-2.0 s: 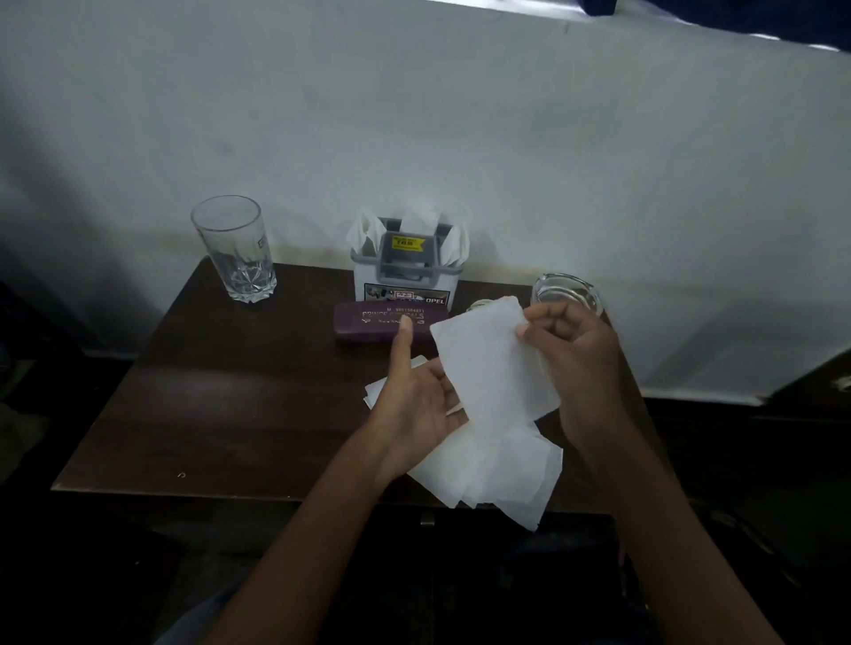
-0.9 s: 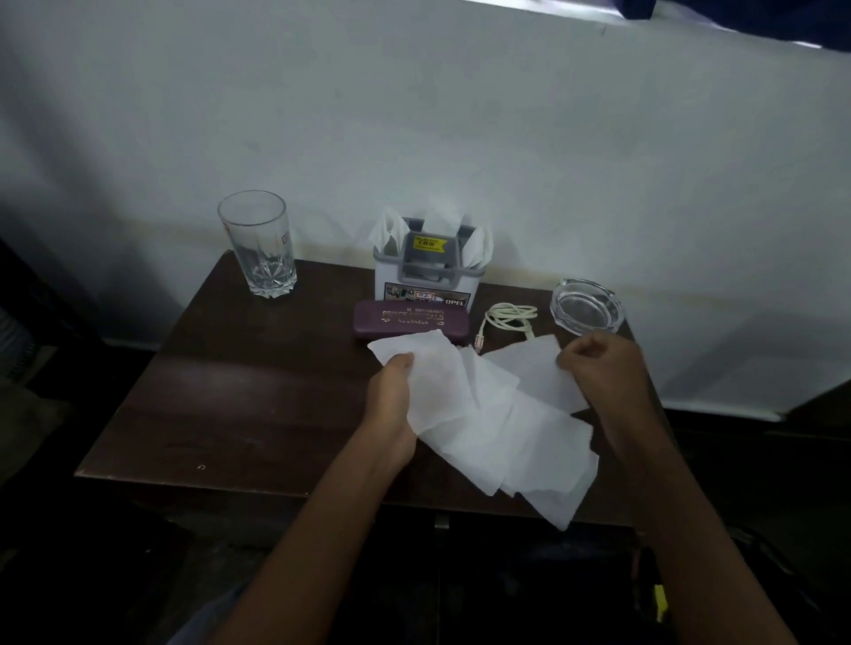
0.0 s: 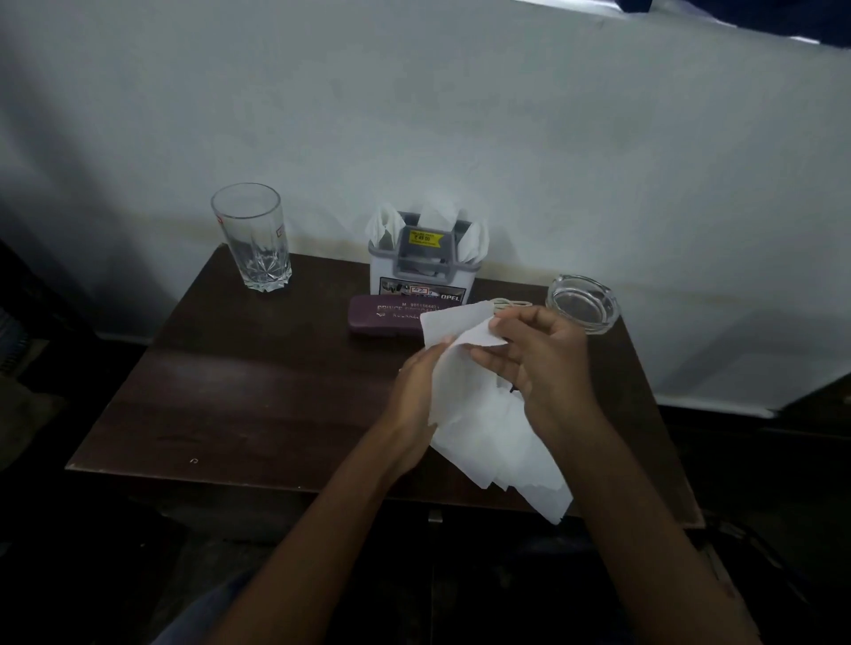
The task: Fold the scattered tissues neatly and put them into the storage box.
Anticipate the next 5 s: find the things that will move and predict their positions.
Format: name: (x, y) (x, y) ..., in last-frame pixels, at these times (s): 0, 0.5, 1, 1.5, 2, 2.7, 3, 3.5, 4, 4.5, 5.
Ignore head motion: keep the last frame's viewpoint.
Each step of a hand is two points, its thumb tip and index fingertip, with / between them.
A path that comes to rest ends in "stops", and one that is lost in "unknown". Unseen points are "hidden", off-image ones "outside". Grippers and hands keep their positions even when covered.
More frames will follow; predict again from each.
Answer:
white tissue stack: (452, 348) (443, 344) (459, 343) (475, 366) (395, 325) (391, 326) (385, 331) (435, 363) (444, 353) (440, 355) (379, 326)
white tissue sheet: hidden hidden hidden hidden (463, 398) (463, 400) (477, 389) (520, 314) (443, 340) (440, 353) hidden
left hand: (429, 361)/(454, 363) (429, 332)/(448, 332) (453, 328)/(476, 331) (462, 343)/(479, 342) (374, 306)/(383, 301) (370, 300)/(385, 299) (365, 303)/(372, 308) (418, 332)/(438, 332) (416, 319)/(451, 318) (426, 332)/(439, 331) (364, 309)/(372, 306)
right hand: (490, 323)/(494, 320) (518, 313)/(517, 316) (502, 330)/(502, 324) (535, 307)/(530, 305) (487, 391)/(486, 395) (503, 389)/(492, 382) (508, 363)/(507, 348) (549, 287)/(556, 259) (485, 343)/(479, 330) (486, 349)/(477, 335) (495, 376)/(492, 369)

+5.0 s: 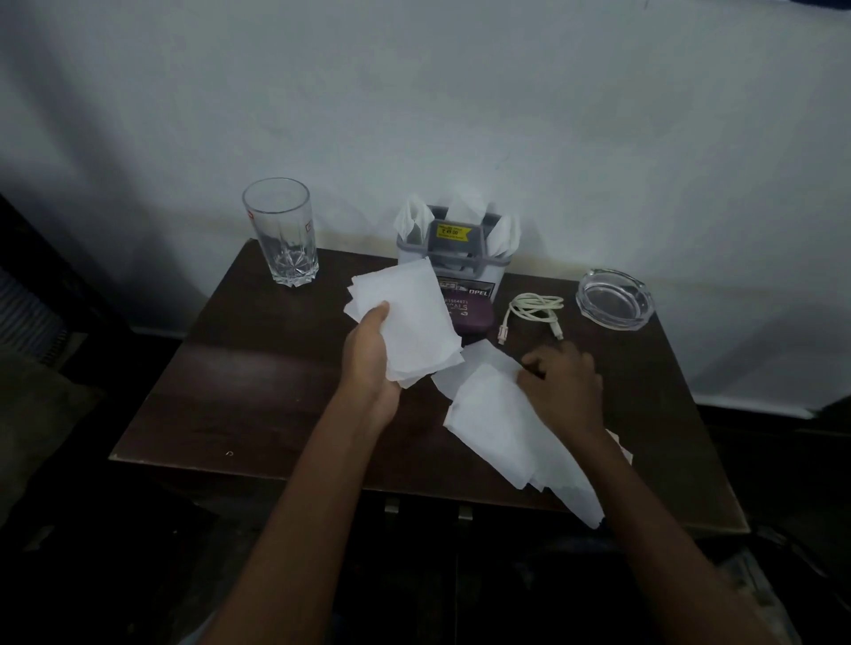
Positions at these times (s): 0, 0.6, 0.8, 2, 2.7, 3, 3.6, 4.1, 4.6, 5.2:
white tissue stack: (408, 321) (413, 323) (411, 323) (461, 326) (470, 335) (482, 352) (509, 409) (514, 336) (510, 346) (492, 347)
white tissue sheet: (495, 412) (495, 412) (494, 407) (481, 300) (469, 334) hidden hidden hidden hidden hidden
left hand: (393, 304)/(400, 301) (393, 306)/(399, 306) (395, 307)/(399, 304) (425, 299)/(454, 293) (453, 321)/(463, 309) (476, 335)/(476, 313) (504, 394)/(516, 325) (481, 344)/(477, 326) (442, 341)/(466, 337) (456, 339)/(450, 311)
right hand: (524, 372)/(520, 365) (543, 342)/(537, 336) (519, 368)/(519, 357) (522, 293)/(513, 250) (524, 302)/(523, 264) (526, 282)/(500, 301) (511, 380)/(494, 328) (534, 328)/(545, 294) (547, 328)/(536, 322) (510, 343)/(511, 314)

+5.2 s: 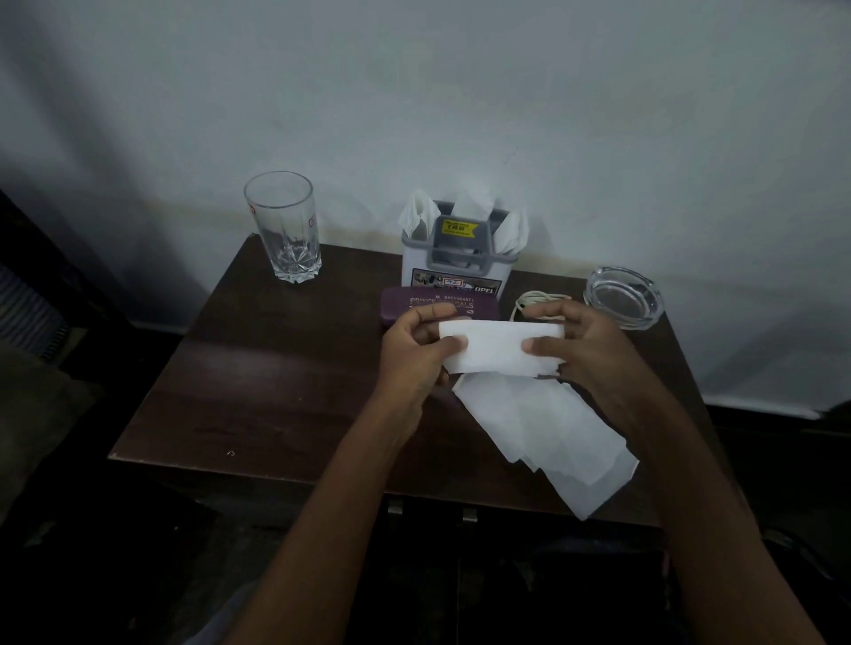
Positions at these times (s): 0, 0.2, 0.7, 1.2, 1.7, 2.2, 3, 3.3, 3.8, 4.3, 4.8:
white tissue stack: (500, 347) (505, 343) (498, 342) (505, 324) (466, 231) stops
white tissue stack: hidden hidden hidden hidden (488, 391) (488, 391) (507, 391) (523, 345) (543, 337) (556, 332) (508, 353)
white tissue sheet: hidden hidden hidden hidden hidden hidden hidden (533, 384) (532, 413) (518, 468) (518, 468)
left hand: (463, 339)/(458, 310) (479, 329)/(455, 303) (474, 343)/(471, 327) (442, 328)/(442, 314) (423, 316)/(420, 304) (430, 321)/(429, 311) (440, 333)/(447, 324) (434, 304)/(444, 294) (515, 337)/(511, 327) (481, 337)/(487, 333) (483, 334)/(492, 339)
right hand: (519, 343)/(520, 314) (528, 343)/(529, 312) (537, 330)/(542, 317) (554, 314)/(549, 299) (486, 194)/(470, 194) (529, 276)/(533, 252) (529, 364)/(522, 362) (548, 325)/(554, 320) (558, 322)/(571, 321) (573, 316)/(584, 315) (528, 336)/(536, 321)

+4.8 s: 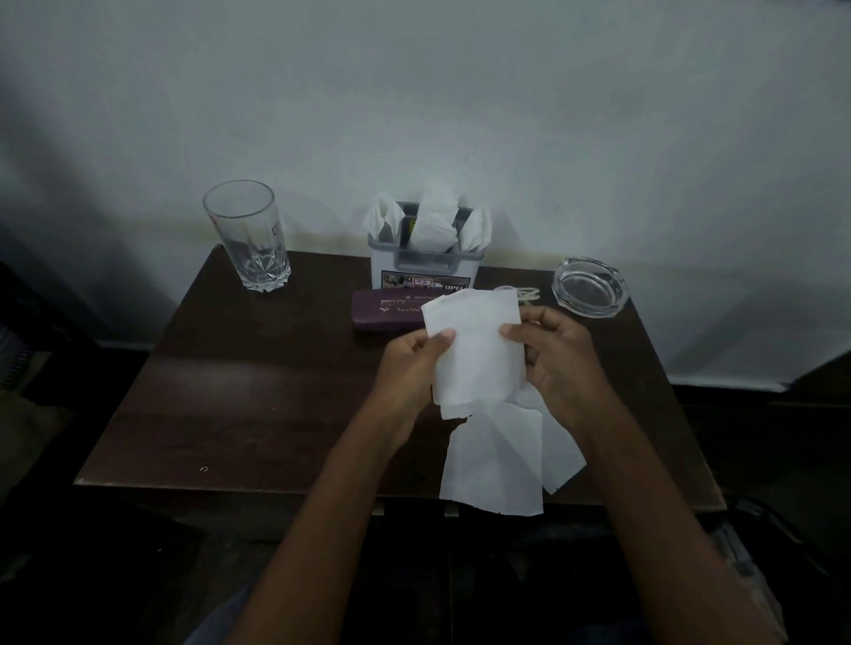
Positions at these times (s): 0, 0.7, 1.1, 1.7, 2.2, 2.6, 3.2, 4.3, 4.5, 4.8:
white tissue stack: (475, 348) (474, 354) (471, 352) (474, 361) (415, 334) (417, 338) (423, 346) (454, 404) (456, 411) (428, 366)
white tissue sheet: (493, 460) (493, 460) (493, 460) (493, 460) (497, 465) (493, 444) (483, 440) (461, 411) (462, 419) (428, 366)
left hand: (451, 332)/(462, 335) (444, 325)/(456, 324) (434, 319)/(452, 318) (454, 338)/(463, 334) (400, 310)/(406, 307) (404, 315)/(409, 312) (413, 320)/(421, 322) (454, 352)/(474, 369) (465, 340)/(485, 375) (416, 341)/(423, 342)
right hand: (496, 330)/(503, 315) (504, 339)/(506, 309) (530, 325)/(523, 302) (497, 334)/(501, 314) (493, 402)/(481, 405) (500, 396)/(493, 381) (501, 395)/(497, 380) (486, 335)/(463, 311) (482, 341)/(459, 320) (528, 335)/(522, 334)

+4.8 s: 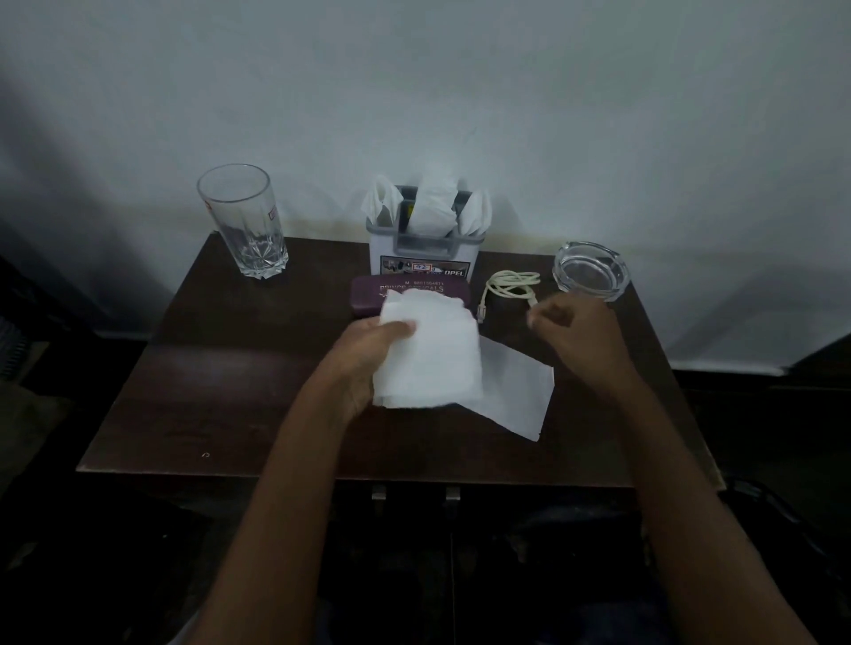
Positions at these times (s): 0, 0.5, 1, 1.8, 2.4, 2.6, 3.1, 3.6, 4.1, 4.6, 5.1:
white tissue stack: (428, 350) (400, 331) (422, 327) (460, 329) (465, 335) (479, 379) (494, 353) (479, 333) (479, 338) (474, 338) (456, 330)
white tissue sheet: (511, 387) (495, 393) (481, 352) (462, 326) hidden hidden hidden hidden hidden hidden hidden
left hand: (416, 325)/(423, 327) (379, 304)/(380, 296) (411, 304)/(422, 305) (433, 294)/(460, 294) (448, 332)/(452, 308) (469, 369)/(473, 317) (470, 339)/(471, 332) (443, 338)/(441, 318) (426, 337)/(457, 330) (435, 337)/(417, 320) (404, 319)/(399, 309)
right hand: (529, 318)/(522, 317) (505, 363)/(504, 363) (501, 331)/(503, 274) (493, 309)/(508, 281) (510, 292)/(521, 274) (498, 321)/(498, 291) (513, 333)/(507, 297) (510, 326)/(505, 295) (520, 326)/(509, 316) (517, 294)/(504, 292) (481, 335)/(492, 319)

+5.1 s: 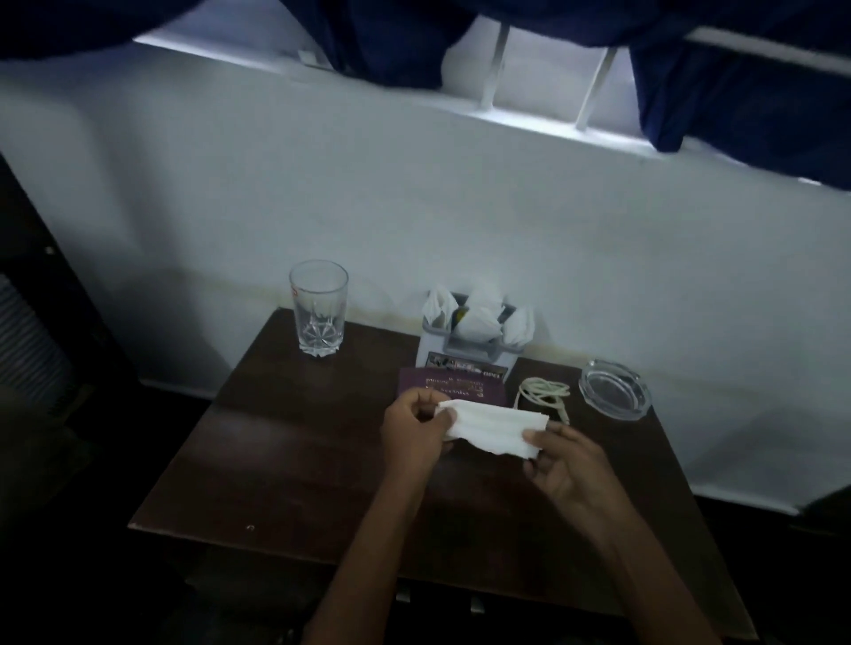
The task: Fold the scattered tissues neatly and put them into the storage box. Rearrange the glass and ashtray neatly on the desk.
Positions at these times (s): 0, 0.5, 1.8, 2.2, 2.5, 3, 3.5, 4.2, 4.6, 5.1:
clear drinking glass: (319, 309) (319, 309) (310, 305) (404, 260) (635, 300) (668, 354) (673, 362) (664, 357) (664, 357) (595, 341)
glass ashtray: (614, 390) (614, 390) (614, 390) (614, 390) (614, 390) (614, 390) (614, 390) (614, 390) (595, 381) (549, 368)
coiled white cable: (543, 396) (543, 396) (543, 396) (543, 396) (543, 396) (548, 390) (545, 411) (536, 414) stops
white tissue stack: (493, 428) (491, 321) (475, 329) stops
left hand: (449, 413)/(448, 404) (398, 390)/(376, 376) unknown
right hand: (519, 437)/(531, 425) (511, 292)/(504, 286) (302, 306)/(333, 262) (395, 268)/(449, 221) (606, 294)/(680, 279) (633, 342)/(693, 333) (630, 352)/(688, 343) (659, 400)/(660, 402) (613, 391)/(612, 386) (567, 378)/(570, 367)

